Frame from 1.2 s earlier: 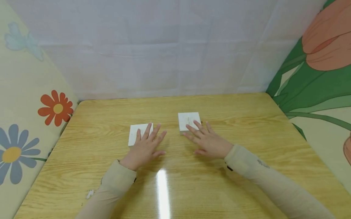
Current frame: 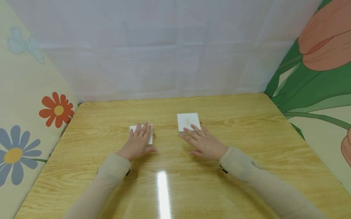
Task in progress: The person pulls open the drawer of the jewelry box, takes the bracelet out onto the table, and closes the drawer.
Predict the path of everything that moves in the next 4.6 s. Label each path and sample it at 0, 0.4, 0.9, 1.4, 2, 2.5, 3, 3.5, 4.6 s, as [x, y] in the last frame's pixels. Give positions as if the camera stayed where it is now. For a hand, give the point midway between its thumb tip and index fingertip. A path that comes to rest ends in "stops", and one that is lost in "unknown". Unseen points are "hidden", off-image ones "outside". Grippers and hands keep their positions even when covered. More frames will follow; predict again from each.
right hand: [186, 145] [184, 143] [179, 142] [174, 144] [167, 141] [162, 139] [157, 138] [155, 138] [158, 138]

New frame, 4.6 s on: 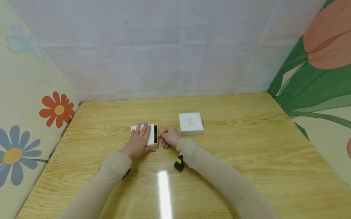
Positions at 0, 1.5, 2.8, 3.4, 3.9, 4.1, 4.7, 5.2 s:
right hand: [160, 139] [162, 139] [165, 138] [166, 138] [166, 138] [167, 138] [168, 138] [171, 137]

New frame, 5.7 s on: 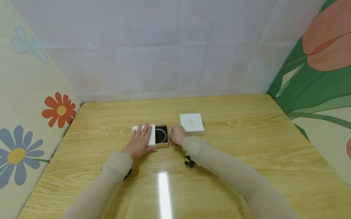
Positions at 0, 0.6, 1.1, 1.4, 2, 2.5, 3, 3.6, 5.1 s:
right hand: [172, 137] [174, 137] [176, 137] [176, 136] [177, 136] [177, 134] [177, 135] [175, 134] [169, 130]

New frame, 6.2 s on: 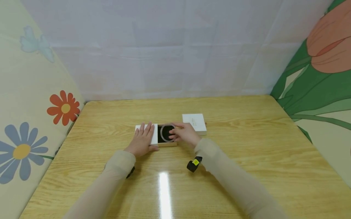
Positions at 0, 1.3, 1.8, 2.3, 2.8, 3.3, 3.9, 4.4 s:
grayish pink bangle bracelet: [168, 133] [189, 127] [197, 125] [204, 123] [210, 124] [215, 123] [222, 123] [228, 124]
right hand: [173, 127] [195, 123] [205, 122] [213, 121] [218, 121] [225, 121] [230, 122] [237, 123]

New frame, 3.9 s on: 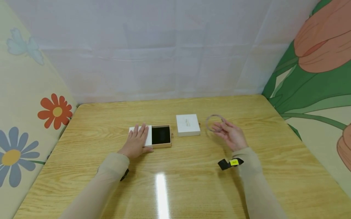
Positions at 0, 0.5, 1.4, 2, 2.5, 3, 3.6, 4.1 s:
grayish pink bangle bracelet: [215, 123] [221, 124] [227, 126] [229, 127] stops
right hand: [223, 121] [229, 122] [234, 123] [235, 123] [237, 123] [238, 126] [239, 130] [239, 131]

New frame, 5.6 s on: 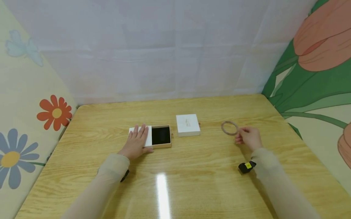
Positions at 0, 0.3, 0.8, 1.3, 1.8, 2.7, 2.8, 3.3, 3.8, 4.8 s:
right hand: [241, 131] [239, 132] [232, 134] [225, 136] [216, 137] [206, 139] [205, 139] [198, 141] [194, 141] [184, 142]

